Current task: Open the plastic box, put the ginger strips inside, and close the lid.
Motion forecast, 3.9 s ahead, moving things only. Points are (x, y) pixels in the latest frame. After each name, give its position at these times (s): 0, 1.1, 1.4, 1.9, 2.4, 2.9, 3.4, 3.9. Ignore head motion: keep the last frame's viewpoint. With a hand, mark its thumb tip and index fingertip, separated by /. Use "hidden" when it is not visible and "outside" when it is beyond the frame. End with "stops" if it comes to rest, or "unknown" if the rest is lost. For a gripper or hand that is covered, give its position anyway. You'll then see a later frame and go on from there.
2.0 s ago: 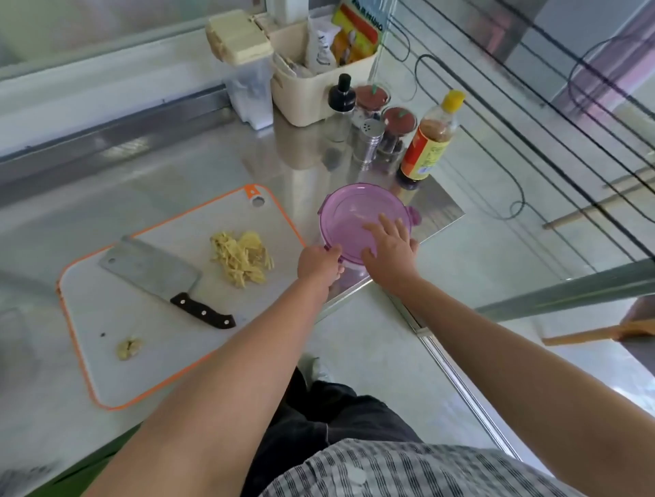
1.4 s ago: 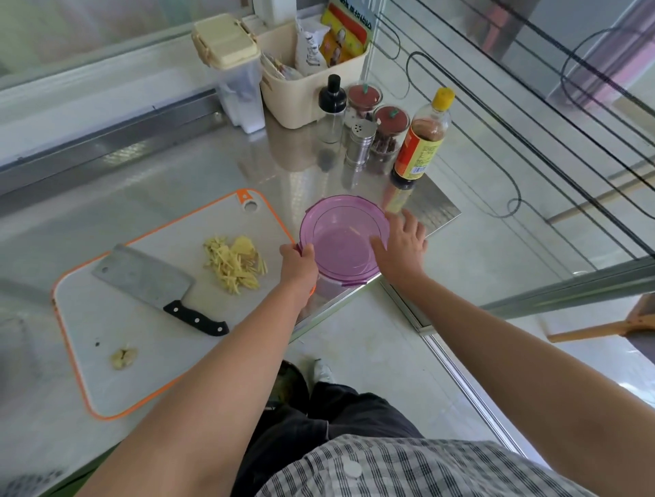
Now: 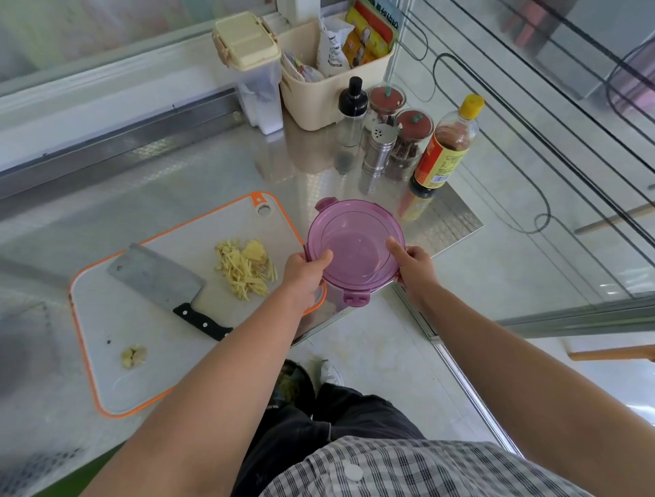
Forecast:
purple plastic lid: (355, 246) (364, 244) (361, 244) (358, 248) (359, 249) (366, 233) (361, 231) (396, 205)
left hand: (332, 252)/(328, 257) (361, 253)/(336, 221) (364, 265)/(339, 219) (370, 260)/(356, 220) (356, 246)/(305, 211) (295, 226)/(317, 233) (349, 237)/(319, 227) (336, 229)/(309, 221)
right hand: (386, 238)/(395, 254) (395, 245)/(401, 274) (390, 246)/(395, 277) (393, 236)/(396, 246) (371, 253)/(388, 220) (364, 273)/(362, 234) (364, 252)/(365, 229) (418, 211)/(400, 217)

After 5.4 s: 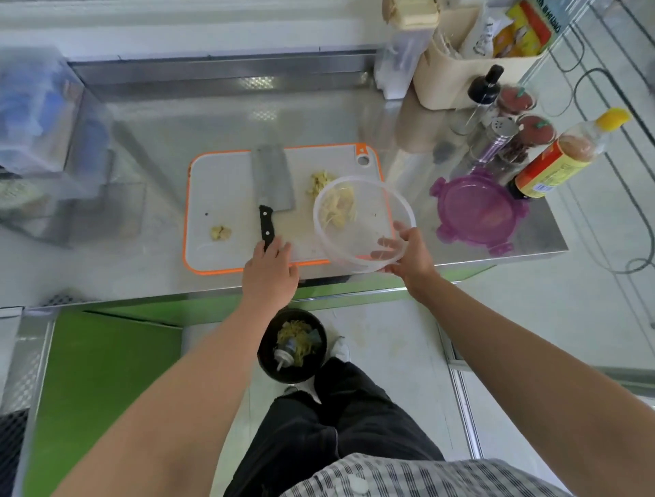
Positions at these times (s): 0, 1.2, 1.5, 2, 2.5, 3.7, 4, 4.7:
clear round plastic box: (363, 223) (333, 254) (330, 260) (326, 270) (323, 328) (333, 332) stops
pile of ginger strips: (333, 199) (333, 199) (333, 199) (333, 199) (333, 199) (333, 199) (328, 227) (324, 231)
white cutting board with orange rim: (286, 209) (283, 233) stops
left hand: (293, 260)/(289, 240) (284, 317)/(289, 277) (283, 319)/(288, 279) (281, 319)/(287, 283) (288, 327)/(290, 313) (295, 344)/(297, 328) (291, 340)/(297, 325) (287, 332)/(298, 317)
right hand: (402, 236)/(391, 226) (370, 269)/(353, 277) (369, 275)/(354, 278) (373, 284)/(357, 283) (362, 320)/(352, 320) (343, 271)/(355, 289) (341, 243)/(348, 215) (340, 242)/(333, 220)

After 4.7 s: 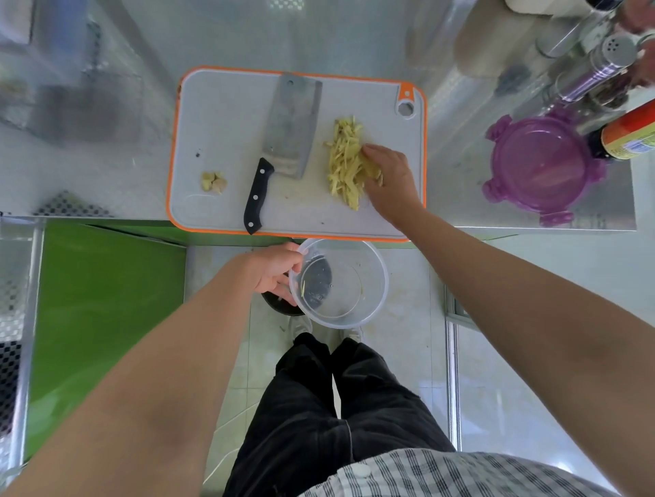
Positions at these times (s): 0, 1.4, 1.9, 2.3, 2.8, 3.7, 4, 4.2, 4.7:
clear round plastic box: (339, 281) (324, 282) (320, 282) (320, 279) (321, 281) (326, 283) (315, 283) stops
pile of ginger strips: (350, 162) (335, 187) (329, 191) (320, 218) (320, 273) (326, 271) (315, 269) stops
left hand: (295, 273)/(308, 257) (282, 265)/(296, 253) (278, 261)/(292, 251) (280, 262)/(290, 251) (283, 266)/(290, 252) (286, 266)/(294, 257) (275, 262)/(285, 254) stops
right hand: (369, 179)/(365, 149) (359, 168)/(354, 130) (344, 155)/(338, 133) (339, 216)/(322, 201) (335, 250)/(317, 248) (342, 203)/(340, 172) (334, 159)/(336, 121) (333, 173)/(317, 152) (325, 197)/(308, 187)

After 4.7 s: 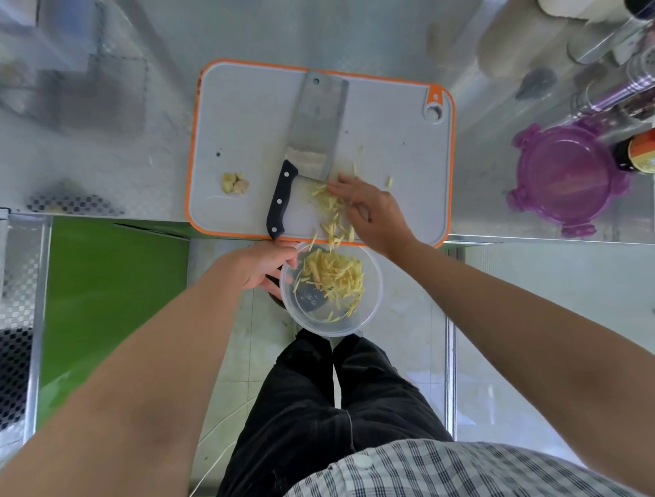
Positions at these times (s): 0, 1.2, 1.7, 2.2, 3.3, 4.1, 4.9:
cleaver with black handle: (310, 143) (310, 143) (310, 143) (310, 143) (301, 127) (296, 127) (296, 127)
right hand: (352, 205)/(332, 192) (352, 264)/(332, 244) (351, 203)/(344, 176) (326, 222)/(309, 196) (291, 182)/(283, 148) (342, 206)/(329, 179) (350, 189)/(341, 184)

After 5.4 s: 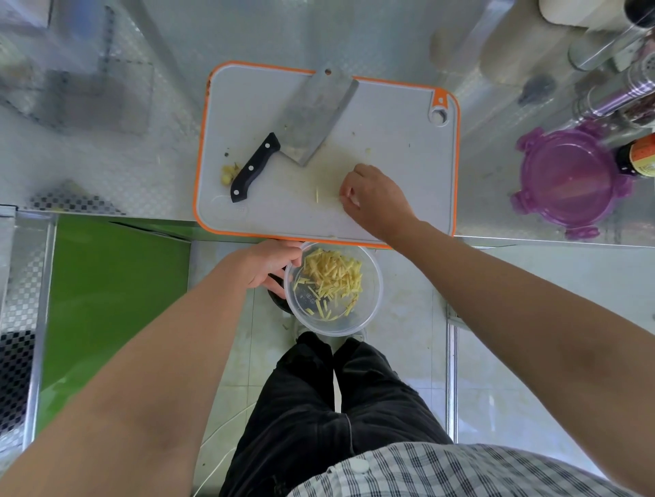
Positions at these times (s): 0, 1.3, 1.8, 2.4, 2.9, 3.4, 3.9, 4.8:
clear round plastic box: (334, 288) (332, 289) (336, 289) (340, 288) (348, 291) (349, 290) (347, 290) (357, 298)
pile of ginger strips: (332, 278) (327, 279) (334, 277) (336, 279) (348, 282) (348, 280) (346, 280) (351, 295)
left hand: (296, 266)/(307, 258) (296, 267)/(306, 256) (299, 266)/(307, 255) (305, 267)/(315, 257) (312, 268)/(322, 258) (313, 267)/(320, 257) (312, 266)/(320, 256) (318, 285)/(327, 265)
right hand: (348, 194)/(350, 196) (344, 263)/(326, 262) (343, 217)/(340, 182) (349, 260)/(331, 254) (374, 189)/(368, 161) (376, 184)/(364, 164) (368, 214)/(350, 192) (382, 284)/(373, 285)

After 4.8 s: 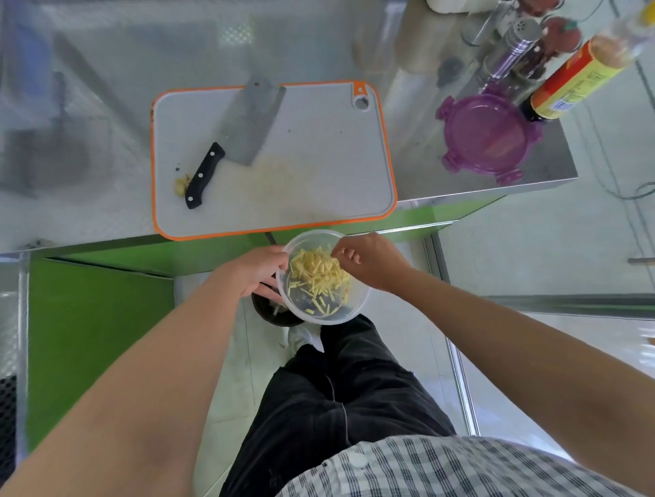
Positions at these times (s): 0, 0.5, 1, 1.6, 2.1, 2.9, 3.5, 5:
purple plastic lid: (487, 134) (487, 134) (487, 134) (487, 134) (487, 134) (487, 134) (518, 108) (465, 125)
clear round plastic box: (324, 277) (346, 277) (321, 267) (316, 266) (368, 305) (433, 141) (434, 132) (457, 127)
pile of ginger strips: (318, 275) (342, 276) (318, 264) (307, 264) (365, 305) (427, 142) (428, 134) (460, 128)
left hand: (284, 269)/(292, 253) (304, 269)/(309, 253) (280, 262)/(287, 246) (274, 264)/(279, 249) (326, 286)/(335, 285) (393, 133)/(392, 141) (397, 137)/(392, 138) (440, 99)/(415, 128)
right hand: (340, 254)/(333, 257) (352, 224)/(343, 222) (317, 217)/(316, 218) (318, 265)/(326, 265) (378, 239)/(385, 245) (470, 178)/(455, 168) (524, 136)/(518, 127) (539, 129)/(539, 113)

